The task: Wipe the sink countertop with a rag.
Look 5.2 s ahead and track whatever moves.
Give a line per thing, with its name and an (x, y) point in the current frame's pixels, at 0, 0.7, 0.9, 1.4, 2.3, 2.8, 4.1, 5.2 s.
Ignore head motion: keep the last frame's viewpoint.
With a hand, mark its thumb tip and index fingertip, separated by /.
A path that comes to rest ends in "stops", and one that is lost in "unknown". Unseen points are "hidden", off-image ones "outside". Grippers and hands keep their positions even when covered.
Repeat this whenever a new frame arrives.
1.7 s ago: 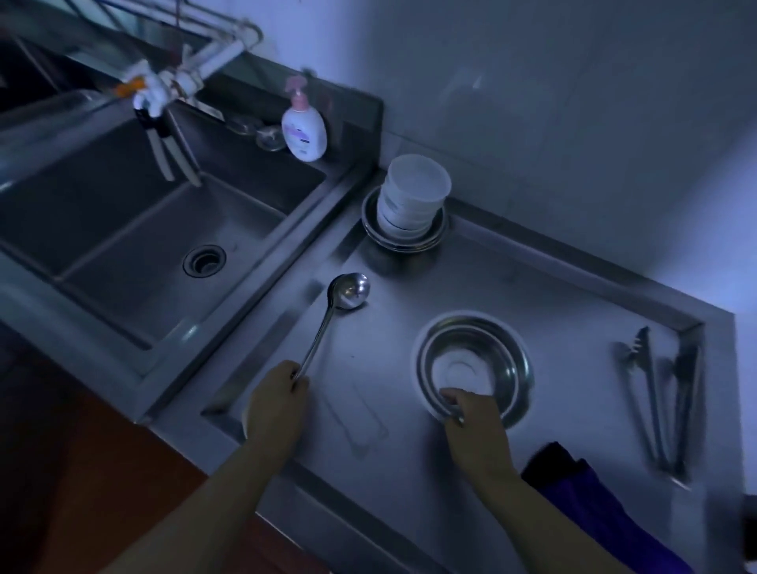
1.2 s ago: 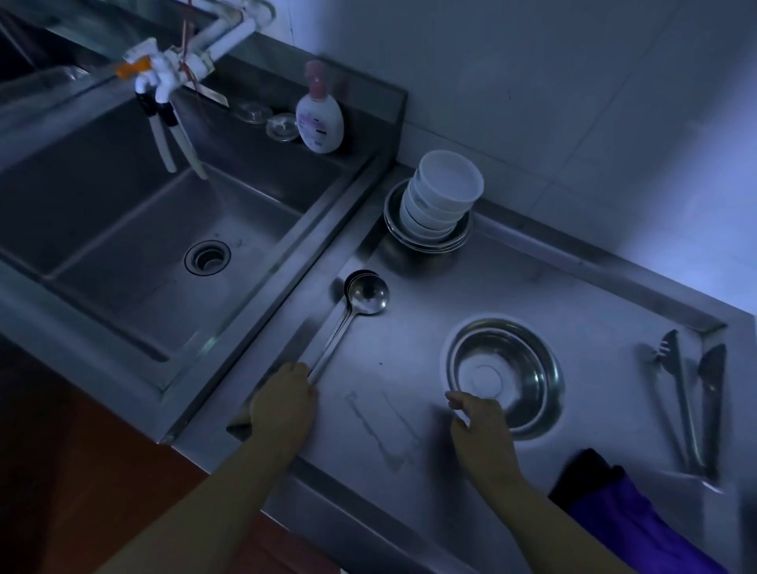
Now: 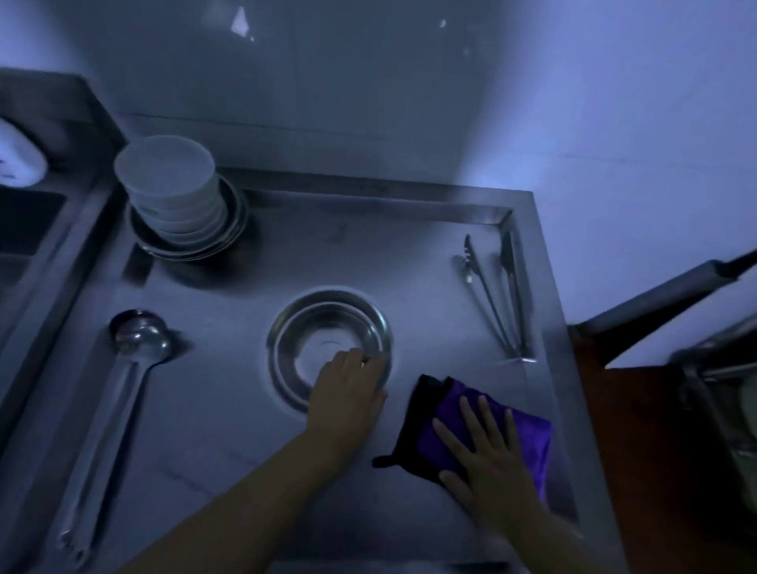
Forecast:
purple and black rag: (473, 432) (486, 404) (465, 358) (385, 235) (478, 262) (466, 419) (305, 544) (529, 429)
metal tongs: (499, 296) (499, 268) (440, 251) (336, 266) (374, 303) (271, 385) (201, 406) (221, 384)
left hand: (375, 397)/(379, 365) (478, 276)/(473, 288) (422, 255)/(417, 270) (322, 278)/(323, 288) (359, 309)/(362, 323) (246, 405)/(242, 427) (188, 515)/(184, 490) (450, 431)/(452, 405)
right hand: (436, 466)/(438, 420) (469, 434)/(454, 386) (455, 381)/(439, 341) (366, 252)/(357, 225) (459, 274)/(459, 243) (433, 451)/(438, 410) outside/(257, 559) (531, 466)/(519, 422)

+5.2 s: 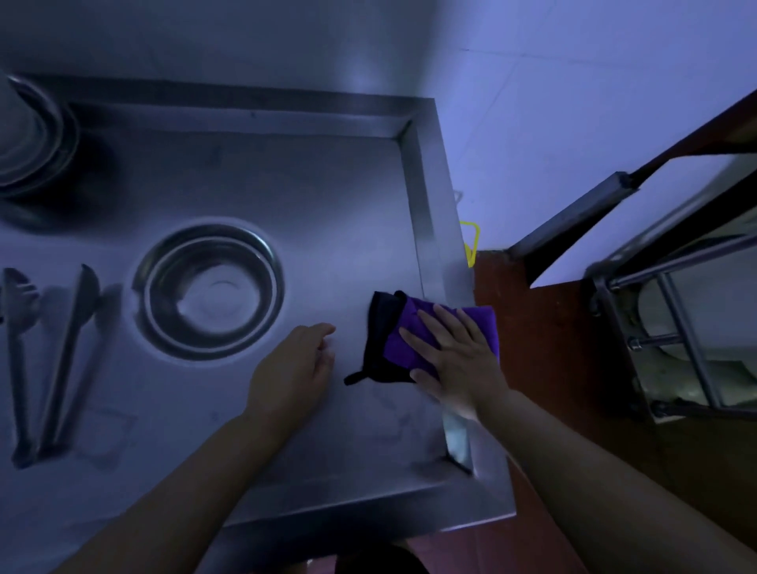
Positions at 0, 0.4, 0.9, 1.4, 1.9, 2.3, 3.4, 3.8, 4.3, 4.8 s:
purple and black rag: (426, 340) (412, 205) (393, 134) (292, 188) (251, 252) outside outside outside outside outside
pair of steel ladles: outside outside outside outside (8, 336) (26, 333) outside stops
left hand: (324, 351)/(329, 326) (360, 260)/(361, 229) (324, 226)/(325, 200) (221, 282)/(218, 253) outside outside outside outside outside outside
right hand: (413, 372)/(406, 334) (397, 233)/(389, 196) (366, 156)/(365, 123) (265, 214)/(256, 181) (262, 273)/(261, 250) outside outside outside outside outside

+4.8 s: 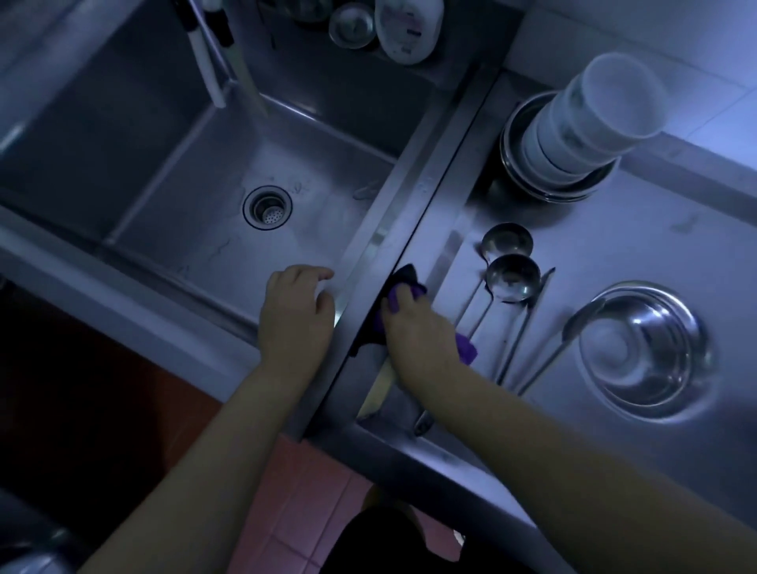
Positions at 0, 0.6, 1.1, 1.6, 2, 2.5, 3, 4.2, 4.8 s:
purple and black rag: (408, 314) (434, 510) outside outside outside outside outside outside outside
metal tongs: (535, 337) (535, 337) (535, 337) (535, 337) (535, 337) (535, 337) (535, 337) (535, 337) (539, 352)
pair of steel ladles: (479, 310) (479, 310) (479, 310) (479, 310) (479, 310) (479, 310) (479, 310) (479, 310) (491, 326)
left hand: (317, 295)/(328, 275) (325, 414)/(331, 386) (541, 504)/(542, 471) outside outside outside outside outside (502, 401)/(478, 334)
right hand: (402, 327)/(391, 309) (403, 552)/(383, 528) outside outside outside outside outside outside (568, 397)/(579, 382)

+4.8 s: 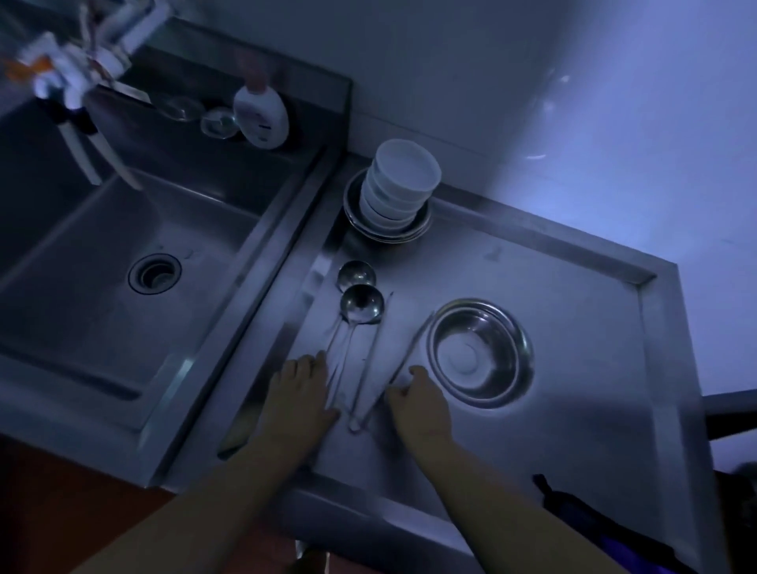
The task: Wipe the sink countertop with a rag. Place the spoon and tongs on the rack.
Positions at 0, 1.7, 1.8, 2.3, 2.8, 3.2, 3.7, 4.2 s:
metal tongs: (384, 361) outside outside hidden hidden hidden hidden hidden
pair of steel ladles: (341, 343) outside hidden hidden hidden hidden hidden hidden
left hand: (343, 402)/(318, 346) outside unknown
right hand: (392, 386)/(405, 375) outside outside unknown

